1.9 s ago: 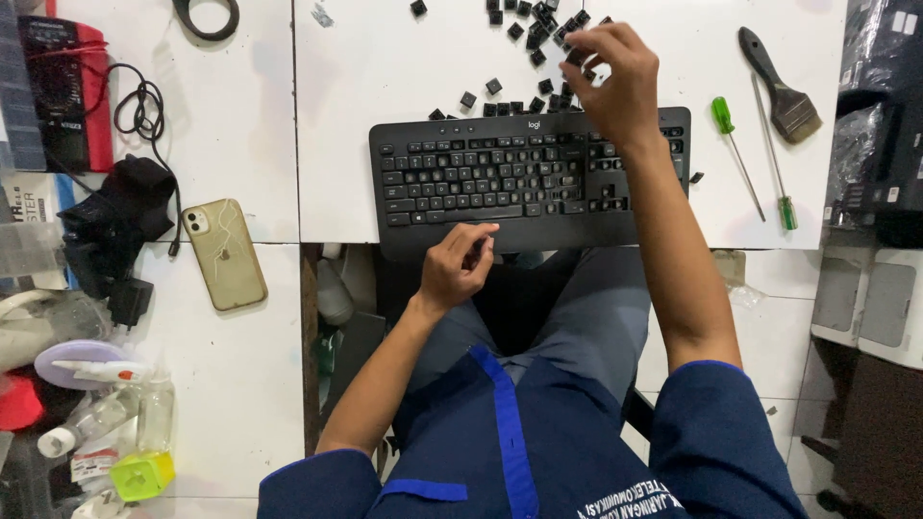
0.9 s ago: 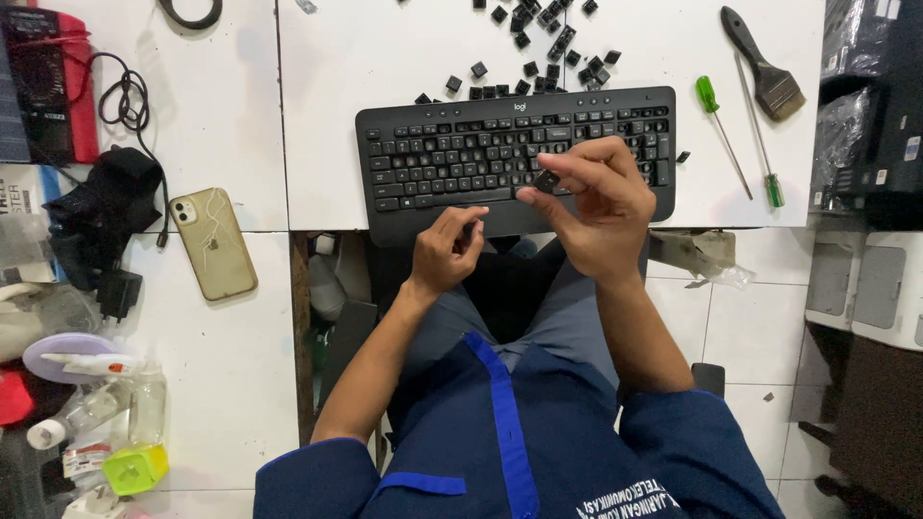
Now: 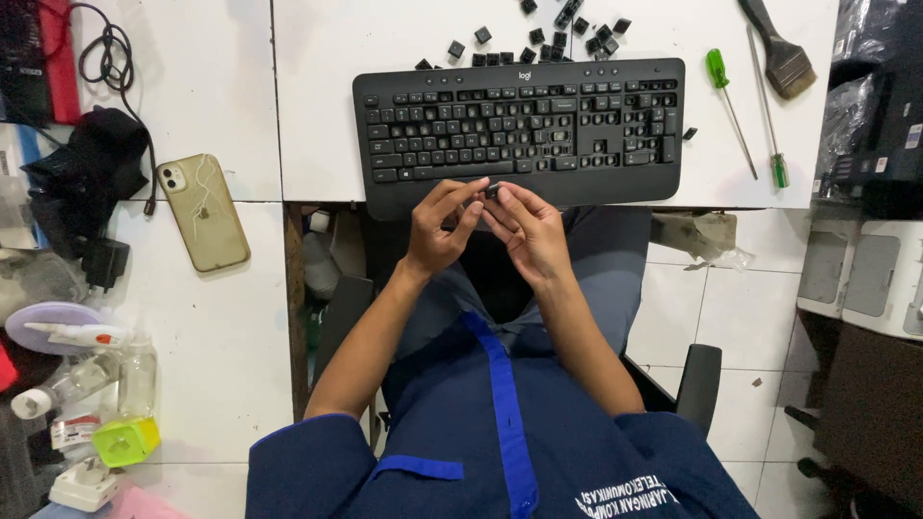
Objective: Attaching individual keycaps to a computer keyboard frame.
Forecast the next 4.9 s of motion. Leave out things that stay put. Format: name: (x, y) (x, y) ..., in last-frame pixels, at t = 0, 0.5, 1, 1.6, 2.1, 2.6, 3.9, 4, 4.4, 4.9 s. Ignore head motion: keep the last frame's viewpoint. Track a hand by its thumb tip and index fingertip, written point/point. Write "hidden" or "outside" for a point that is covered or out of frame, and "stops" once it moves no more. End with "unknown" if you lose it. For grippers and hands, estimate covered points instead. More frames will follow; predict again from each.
black keycap: (492, 190) (480, 200) (486, 197) (488, 196) (549, 151) (503, 197) (588, 105) stops
right hand: (504, 194)/(500, 185) (487, 203)/(489, 185) (481, 206)/(485, 184) (486, 201)/(483, 184) (542, 159)/(561, 128) (502, 206)/(507, 181) (598, 105)/(590, 112) (596, 107)/(595, 116) (588, 138)/(591, 97) (557, 134)/(589, 99)

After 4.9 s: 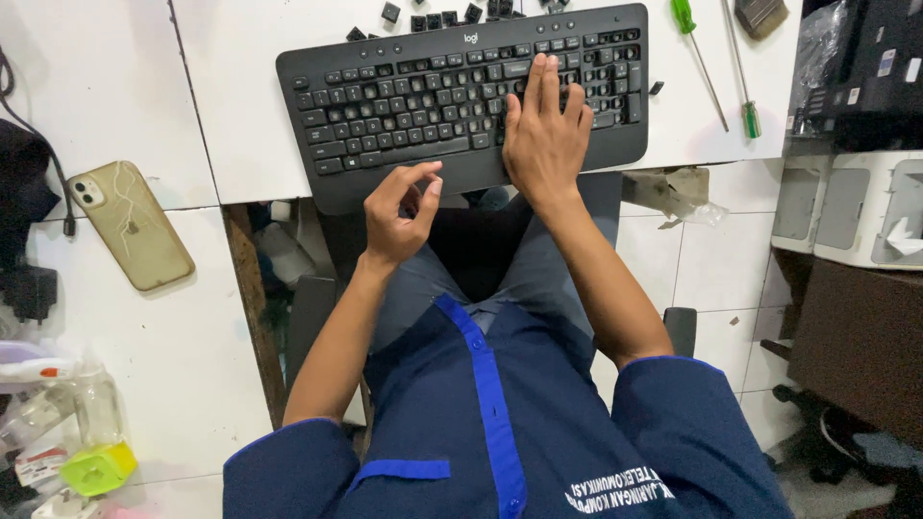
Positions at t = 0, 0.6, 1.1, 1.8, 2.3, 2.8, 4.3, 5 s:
black keycap: (544, 64) (547, 65) (544, 64) (544, 66) (544, 61) (545, 57) (530, 69) (446, 181)
right hand: (511, 99)/(541, 57) (551, 69)/(541, 54) (545, 71)/(541, 53) (560, 64)/(544, 64) (558, 70)/(549, 71) (552, 57)/(542, 52) (546, 72)/(546, 46) (445, 190)/(453, 161)

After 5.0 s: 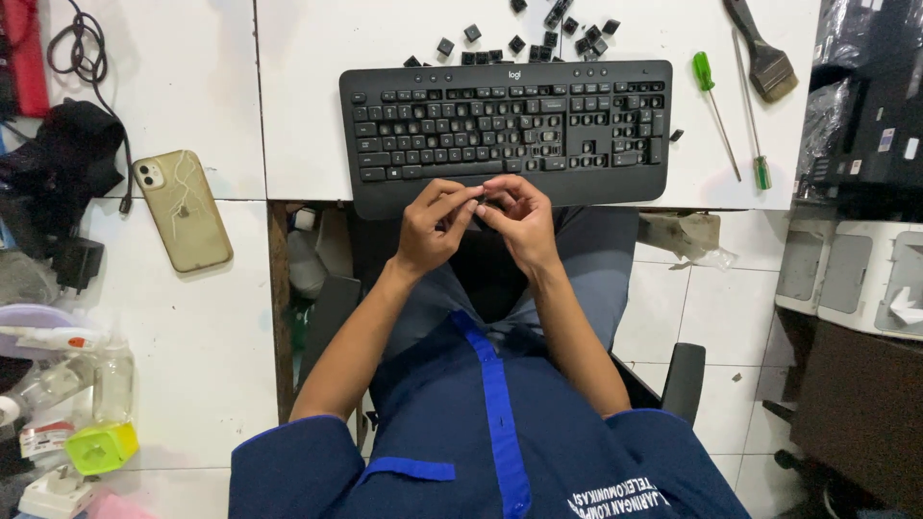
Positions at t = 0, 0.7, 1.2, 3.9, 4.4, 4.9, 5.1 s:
black keycap: (482, 199) (472, 195) (462, 190) hidden hidden hidden hidden
black keycap: hidden hidden hidden hidden outside (474, 178) (471, 186)
left hand: (473, 200)/(480, 187) (468, 199)/(464, 187) (458, 195)/(451, 184) (464, 200)/(464, 190) (465, 201)/(465, 191) (466, 192)/(464, 169) (468, 193)/(465, 174)
right hand: (478, 208)/(488, 182) (473, 208)/(472, 184) (463, 200)/(458, 178) unknown

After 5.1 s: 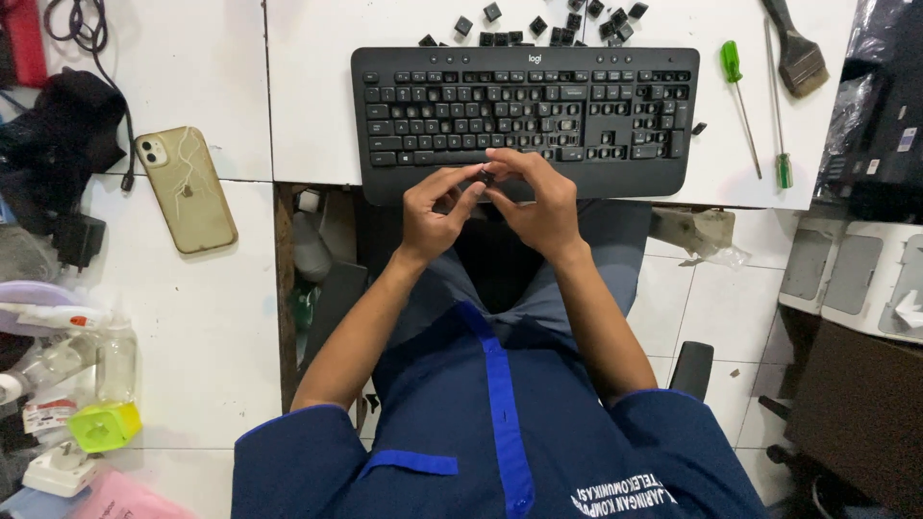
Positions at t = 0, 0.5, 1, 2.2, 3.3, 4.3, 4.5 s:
black keycap: (486, 176) (483, 180) (477, 178) (487, 109) hidden hidden hidden
left hand: (482, 183)/(481, 163) (481, 185)/(479, 167) (471, 184)/(470, 180) (452, 162)/(444, 124) stops
right hand: (487, 185)/(489, 153) (493, 182)/(484, 172) (479, 188)/(478, 170) (487, 116)/(484, 100) (495, 114)/(488, 122) outside outside

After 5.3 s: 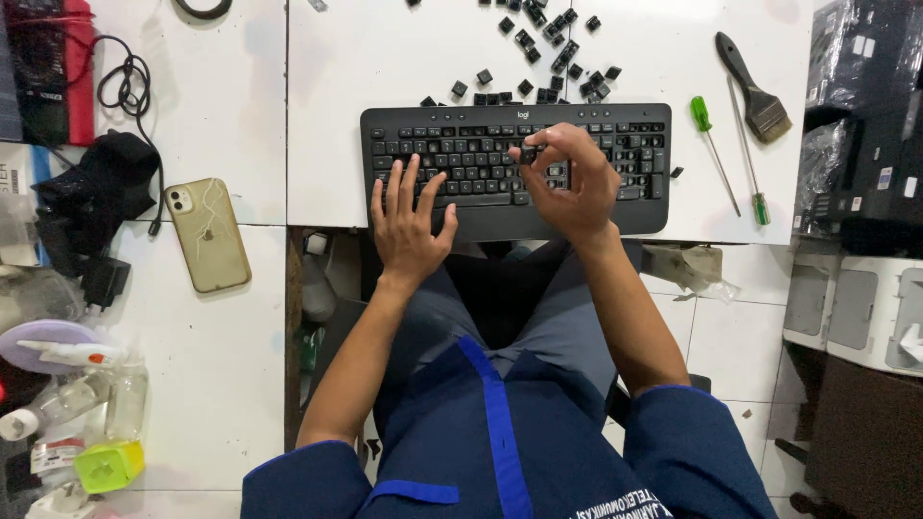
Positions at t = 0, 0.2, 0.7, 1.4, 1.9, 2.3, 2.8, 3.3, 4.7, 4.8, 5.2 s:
black keycap: (528, 154) (523, 165) (478, 207) (474, 233) (486, 232) (660, 144) (643, 145) (626, 142) (647, 139) hidden hidden
left hand: (452, 206)/(444, 174) (452, 206)/(444, 175) (455, 221)/(461, 200) (474, 226)/(471, 210) (473, 225)/(473, 210) (461, 221)/(471, 212) stops
right hand: (515, 155)/(550, 129) (513, 160)/(539, 139) (473, 215)/(481, 187) (470, 240)/(472, 221) (488, 236)/(486, 219) (652, 149)/(657, 134) (637, 151)/(631, 135) (628, 144)/(624, 130) (651, 147)/(647, 135) (651, 146)/(647, 135) (653, 139)/(644, 135)

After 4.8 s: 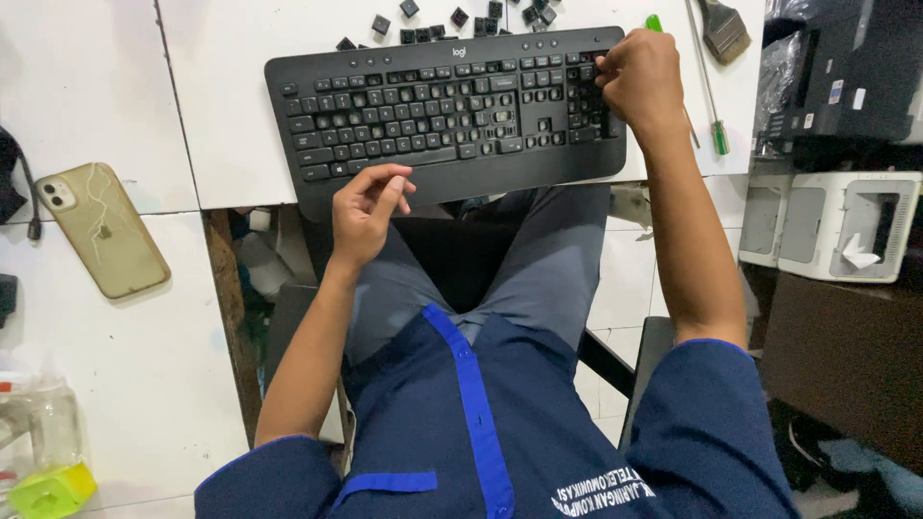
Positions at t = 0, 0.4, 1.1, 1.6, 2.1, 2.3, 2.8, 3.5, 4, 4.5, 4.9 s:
black keycap: (408, 7) (408, 7) (408, 7) (406, 5) (397, 11) (388, 9) stops
black keycap: hidden hidden hidden hidden hidden hidden outside (489, 23) (436, 184) (429, 198) (437, 208)
left hand: (400, 182)/(410, 173) (400, 181)/(410, 174) (397, 178)/(408, 170) (397, 183)/(408, 173) (396, 182)/(408, 173) (396, 182)/(407, 173) (396, 182)/(407, 172) (396, 182)/(408, 172) (424, 199)/(415, 165) (425, 197)/(435, 179) (429, 198)/(437, 174)
right hand: (605, 76)/(600, 64) (607, 69)/(597, 65) (524, 34)/(503, 16) (403, 15)/outside (407, 18)/outside outside outside (497, 39)/(497, 25) (445, 191)/(447, 162) (435, 210)/(425, 180) (438, 217)/(432, 194)

